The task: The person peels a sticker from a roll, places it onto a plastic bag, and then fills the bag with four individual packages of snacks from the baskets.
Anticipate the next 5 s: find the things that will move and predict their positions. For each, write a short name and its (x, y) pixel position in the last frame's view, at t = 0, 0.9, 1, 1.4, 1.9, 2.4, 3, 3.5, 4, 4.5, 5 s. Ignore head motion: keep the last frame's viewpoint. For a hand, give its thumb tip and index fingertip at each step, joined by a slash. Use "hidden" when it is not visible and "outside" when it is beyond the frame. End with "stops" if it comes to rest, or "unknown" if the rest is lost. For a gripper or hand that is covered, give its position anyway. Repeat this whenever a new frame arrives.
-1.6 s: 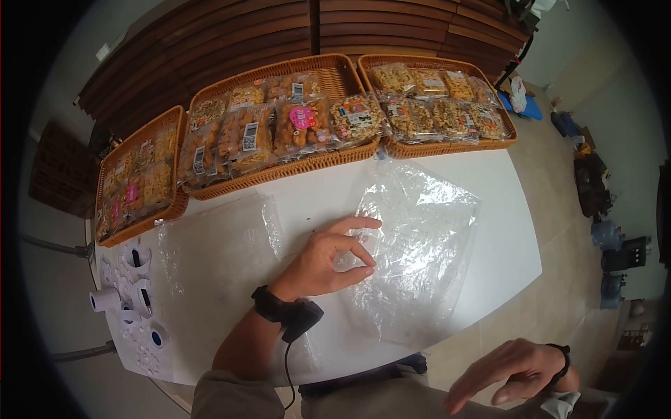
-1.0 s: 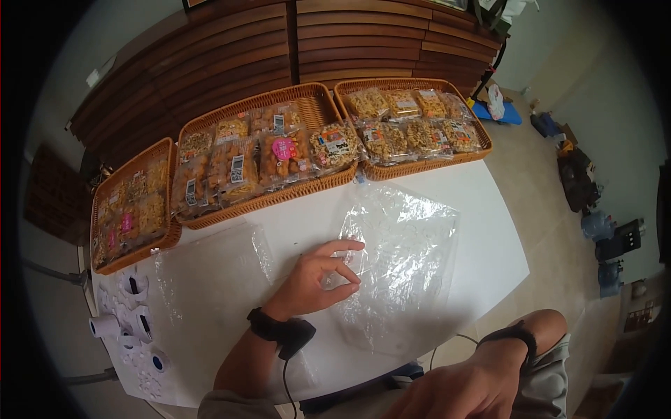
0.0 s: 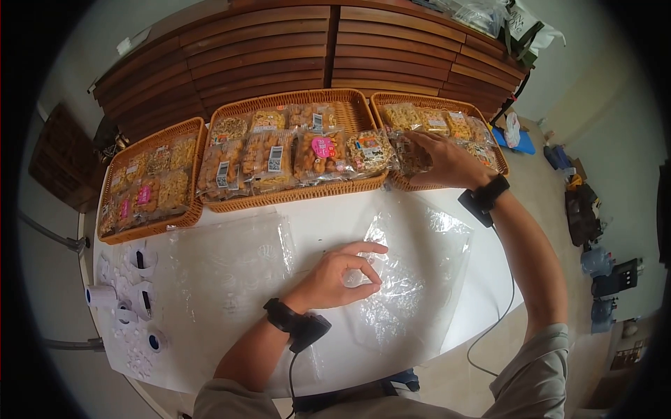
clear plastic bag: (411, 278) (412, 279) (412, 279) (413, 277) (415, 276) (415, 276) (415, 276) (413, 267) (415, 266) stops
round nut snack packet: (411, 153) (414, 152) (412, 151) (448, 129) (449, 150) (449, 154) (452, 153) (438, 298) (425, 338) (403, 359) (399, 372)
round nut snack packet: (458, 162) (458, 162) (458, 162) (458, 162) (458, 162) (458, 171) (456, 168) (428, 302) (421, 343) (399, 362) (391, 374)
right hand: (416, 182)/(408, 134) (419, 186)/(415, 135) (417, 182)/(413, 130) (443, 153)/(450, 110) (444, 163)/(458, 134) (451, 170)/(454, 132) (453, 168)/(463, 144) (441, 297)/(426, 276) (420, 359)/(427, 310) (414, 353)/(398, 329) (409, 374)/(393, 344)

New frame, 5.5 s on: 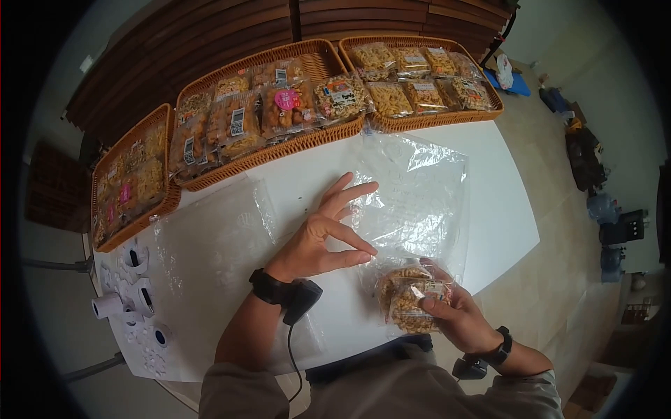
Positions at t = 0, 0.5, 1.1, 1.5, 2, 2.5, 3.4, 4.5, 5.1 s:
clear plastic bag: (411, 213) (419, 209) (417, 218) (418, 219) (422, 216) (427, 215) (425, 197) (420, 203) (410, 210)
round nut snack packet: (417, 304) (433, 297) (429, 332) (445, 312) (463, 303) (429, 340) (437, 277) (442, 275) (445, 247)
round nut snack packet: (402, 288) (420, 279) (415, 326) (431, 304) (451, 296) (414, 332) (436, 259) (434, 265) (427, 239)
left hand: (366, 263)/(372, 253) (364, 266)/(378, 248) (366, 266)/(378, 251) (372, 291)/(385, 266) (379, 299)/(393, 280) (392, 271)/(398, 268) (398, 276)/(409, 272) (405, 294)/(412, 291) (354, 211)/(305, 165)
right hand: (426, 299)/(419, 266) (437, 302)/(445, 255) (436, 319)/(417, 314) (458, 301)/(437, 289) (483, 290)/(456, 279) (439, 343)/(419, 311) (446, 271)/(446, 252) (452, 272)/(446, 255) (465, 237)/(441, 230)

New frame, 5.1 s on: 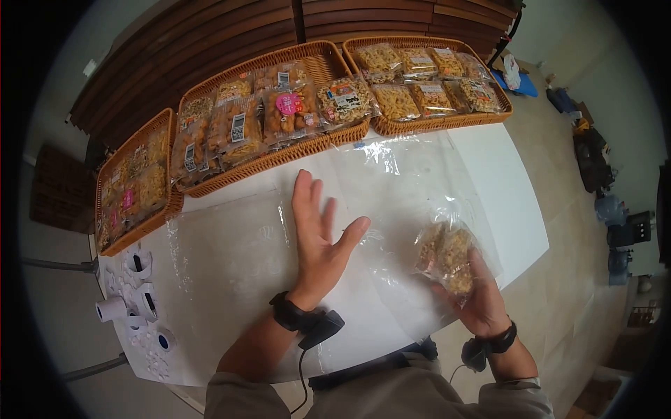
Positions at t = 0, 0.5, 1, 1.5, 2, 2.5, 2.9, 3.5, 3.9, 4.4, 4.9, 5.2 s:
clear plastic bag: (417, 218) (417, 209) (417, 208) (405, 208) (405, 207) (391, 207) (390, 208) (399, 211) (408, 215) (402, 211) (391, 218) (398, 218)
round nut snack packet: (453, 257) (406, 256) (423, 237) (416, 228) (401, 220) (408, 239) (392, 233) (380, 232) (365, 235) (354, 201) (354, 186) (366, 186)
round nut snack packet: (434, 248) (386, 238) (394, 215) (382, 213) (370, 210) (350, 237) (344, 230) (332, 224) (329, 230) (324, 221) (318, 209) (328, 215)
left hand: (358, 220)/(307, 172) (387, 250)/(353, 182) (393, 255)/(358, 189) (402, 282)/(377, 192) (399, 283)/(397, 220) (391, 290)/(376, 203) (396, 291)/(394, 223) (393, 304)/(400, 242) (393, 310)/(398, 253) (376, 262)/(385, 221) (356, 229)/(386, 209) (374, 243)/(399, 233)
right hand: (473, 247)/(448, 239) (412, 261)/(421, 228) (438, 227)/(430, 218) (432, 217)/(405, 216) (417, 216)/(406, 208) (416, 232)/(401, 221) (416, 226)/(399, 220) (410, 230)/(396, 214) (400, 227)/(388, 212) (388, 250)/(388, 205) (404, 234)/(405, 202) (417, 216)/(429, 177)

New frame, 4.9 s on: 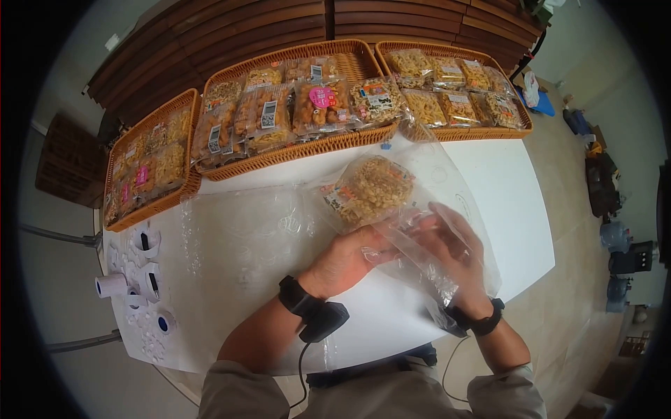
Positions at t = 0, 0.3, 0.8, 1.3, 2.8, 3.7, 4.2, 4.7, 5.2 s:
clear plastic bag: (414, 220) (421, 221) (456, 218) (457, 219) (451, 228) (453, 230) (460, 236) (461, 242) (463, 247)
round nut snack packet: (377, 185) (390, 187) (458, 185) (452, 188) (410, 222) (408, 235) (407, 243) stops
round nut snack packet: (351, 203) (361, 210) (426, 204) (426, 204) (397, 229) (402, 241) (406, 250) (403, 249) (401, 257)
left hand: (381, 227)/(409, 211) (397, 242)/(420, 236) (393, 245)/(408, 242) (386, 232)/(378, 175) (403, 265)/(390, 181) (401, 271)/(404, 190) (400, 278)/(414, 212) (404, 284)/(415, 216) (413, 272)/(405, 207)
right hand: (426, 237)/(428, 206) (440, 221)/(453, 184) (476, 221)/(490, 192) (449, 215)/(479, 173) (428, 243)/(434, 206) (429, 234)/(433, 223) (450, 258)/(452, 222) (522, 394)/(506, 381) (508, 133)/(502, 121)

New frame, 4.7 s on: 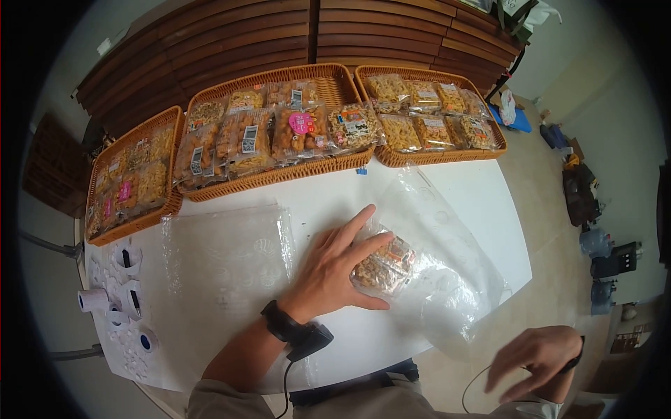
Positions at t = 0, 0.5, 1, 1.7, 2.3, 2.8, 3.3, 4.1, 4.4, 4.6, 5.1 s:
round nut snack packet: (377, 271) (375, 280) (376, 274) (375, 276) (376, 275) (372, 275) (366, 277) (366, 281) (363, 282) (364, 282) (373, 279)
round nut snack packet: (475, 133) (475, 133) (469, 129) (469, 130) (501, 107) (468, 100) (377, 114) (350, 130) (394, 83) (410, 100) (415, 98)
round nut snack packet: (353, 127) (353, 127) (353, 127) (353, 127) (353, 127) (353, 127) (353, 127) (349, 139) (391, 97) (404, 111) (410, 107)
left hand: (381, 303)/(390, 239) (389, 292)/(379, 231) (372, 259)/(368, 222) (355, 243)/(364, 223) stops
right hand: (506, 400)/(487, 389) (480, 156)/(475, 144) (465, 138)/(482, 121) (466, 129)/(478, 133) (510, 100)/(506, 108) (478, 93)/(470, 101) (387, 93)/(379, 107) (344, 135)/(366, 132) (383, 100)/(401, 81) (406, 117)/(427, 90) (410, 117)/(422, 99)

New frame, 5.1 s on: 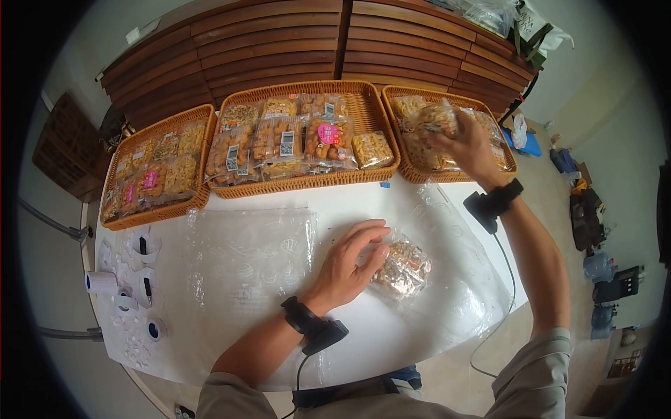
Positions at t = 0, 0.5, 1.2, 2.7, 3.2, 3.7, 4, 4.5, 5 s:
clear plastic bag: (442, 271) (445, 271) (456, 270) (452, 257) (445, 256) (440, 255) (442, 258) (443, 263) (443, 264)
round nut snack packet: (403, 269) (405, 268) (408, 267) (408, 258) (407, 257) (397, 255) (403, 261) (406, 270) (405, 271)
round nut snack packet: (397, 276) (399, 275) (402, 275) (405, 271) (405, 271) (394, 263) (400, 269) (403, 277) (402, 280)
round nut snack packet: (438, 120) (550, 252) (502, 327) (468, 242) (462, 241) (453, 248) (460, 250) stops
round nut snack packet: (433, 129) (538, 251) (494, 330) (463, 248) (457, 247) (447, 251) (453, 254) stops
right hand: (433, 138)/(444, 122) (561, 255)/(550, 228) (506, 333)/(498, 315) (462, 258)/(467, 238) (468, 244)/(457, 243) (466, 247)/(446, 241) (475, 245)/(454, 242) (478, 249)/(458, 247) (472, 252)/(455, 248)

